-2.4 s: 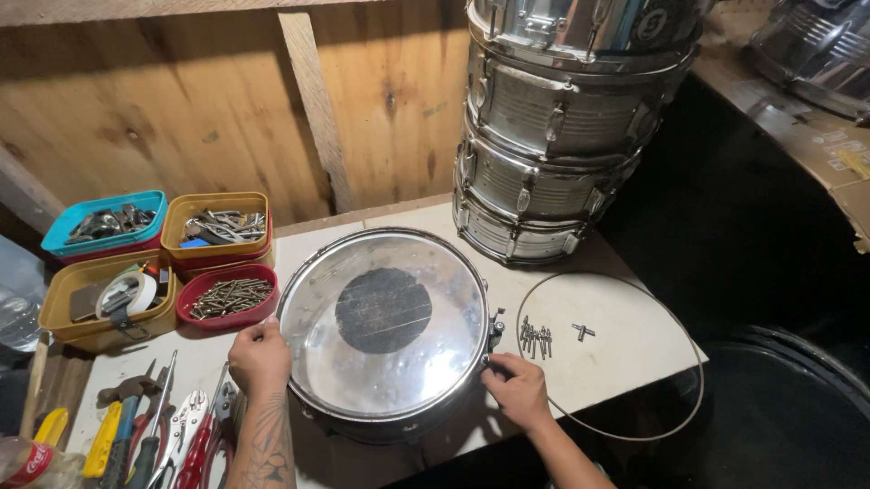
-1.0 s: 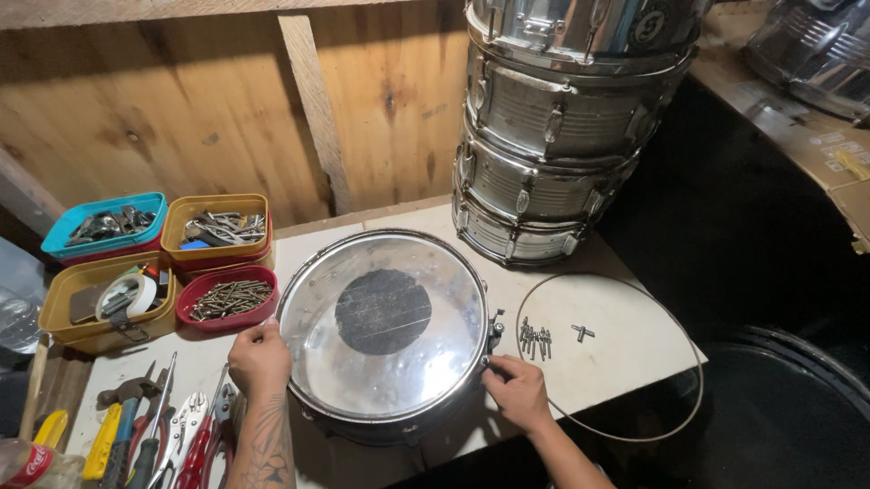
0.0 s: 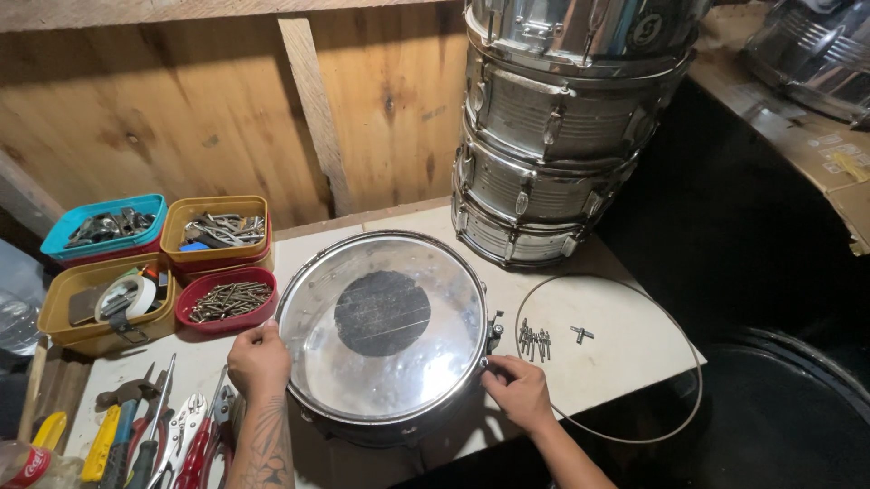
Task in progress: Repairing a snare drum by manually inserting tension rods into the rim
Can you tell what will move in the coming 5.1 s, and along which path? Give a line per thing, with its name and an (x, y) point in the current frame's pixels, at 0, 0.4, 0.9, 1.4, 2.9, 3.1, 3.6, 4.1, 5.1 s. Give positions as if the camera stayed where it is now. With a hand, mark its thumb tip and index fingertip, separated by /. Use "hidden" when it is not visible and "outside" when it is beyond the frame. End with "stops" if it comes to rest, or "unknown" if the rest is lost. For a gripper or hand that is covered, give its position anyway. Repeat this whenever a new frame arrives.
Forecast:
snare drum with black center dot: (381, 329) (381, 329) (382, 330) (381, 330) (386, 321) (385, 320) (385, 320) (390, 319) (378, 285)
metal tension rod: hidden hidden hidden (556, 332) (479, 384) (343, 356) (343, 356) (343, 356) (320, 315)
left hand: (270, 323)/(272, 334) (269, 322)/(272, 333) (270, 322)/(271, 333) (277, 324)/(272, 333) (294, 367)/(284, 367) (293, 367)/(285, 366) (299, 357)/(276, 357) (298, 299)/(280, 293) (325, 291)/(311, 279)
right hand: (487, 374)/(484, 361) (486, 374)/(483, 361) (537, 350)/(533, 345) (554, 344)/(551, 330) (473, 376)/(474, 373) (468, 379)/(469, 367) (454, 333)/(462, 308) (459, 420)/(495, 387) (370, 341)/(358, 335)

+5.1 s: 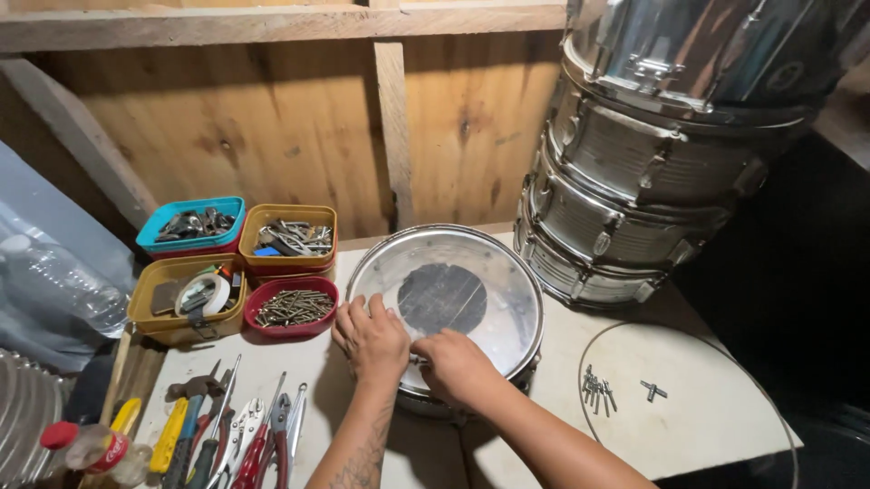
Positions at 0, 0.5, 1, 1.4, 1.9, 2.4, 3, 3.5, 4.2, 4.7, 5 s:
metal tension rod: (416, 360) (539, 314) (553, 330) (549, 330) (549, 333) (549, 334) (548, 336) (546, 346) stops
right hand: (432, 371)/(420, 363) (537, 337)/(539, 322) (537, 356)/(539, 345) (535, 359)/(534, 348) (535, 361)/(534, 351) (535, 362)/(536, 352) (536, 362)/(538, 354) (534, 372)/(537, 358) (535, 372)/(531, 360) stops

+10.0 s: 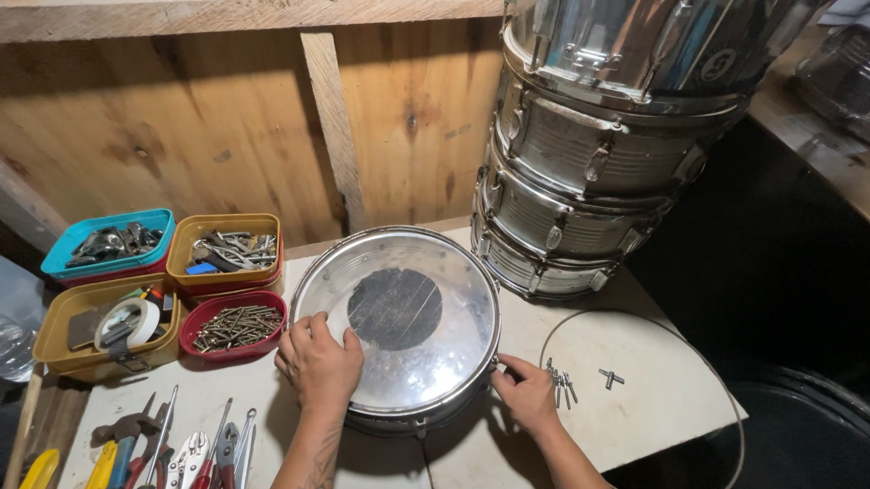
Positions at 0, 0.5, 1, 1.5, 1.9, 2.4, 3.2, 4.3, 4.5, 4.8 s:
metal tension rod: hidden hidden hidden hidden hidden hidden (575, 394) (585, 361) (563, 370) (527, 381)
left hand: (349, 333)/(324, 320) (349, 335)/(325, 319) (348, 334)/(325, 319) (349, 335)/(325, 320) (349, 335)/(324, 319) (349, 336)/(325, 319) (357, 418)/(338, 396) (407, 424)/(375, 412) (393, 427)/(367, 416) (347, 397)/(331, 392)
right hand: (494, 374)/(496, 359) (494, 373)/(495, 364) (496, 376)/(494, 364) (494, 372)/(496, 359) (495, 373)/(497, 360) (490, 376)/(496, 358) (576, 392)/(579, 397) (580, 370)/(579, 370) (562, 380)/(558, 377) (527, 392)/(526, 400)

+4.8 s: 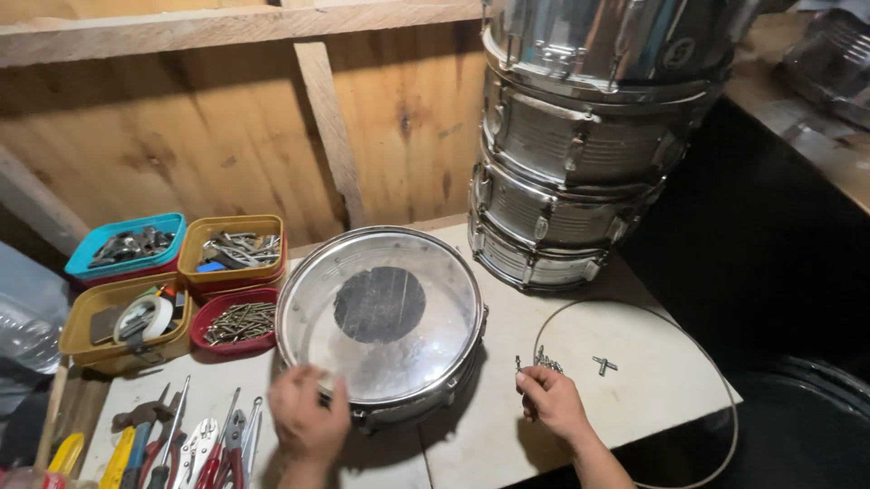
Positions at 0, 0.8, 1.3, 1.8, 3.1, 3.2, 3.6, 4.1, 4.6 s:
snare drum with black center dot: (378, 319) (381, 320) (381, 319) (395, 317) (405, 325) stops
metal tension rod: (518, 367) (513, 374) (510, 376) (509, 372) (512, 343) (511, 344) stops
left hand: (343, 380)/(328, 375) (287, 335)/(279, 333) (284, 332)/(285, 341) (303, 345)/(310, 370) (332, 374)/(328, 416) stops
right hand: (518, 377)/(517, 385) (512, 385)/(512, 394) (510, 387)/(511, 394) (506, 382)/(509, 380) (507, 351)/(508, 350) (507, 352)/(508, 348) (505, 365)/(510, 353) stops

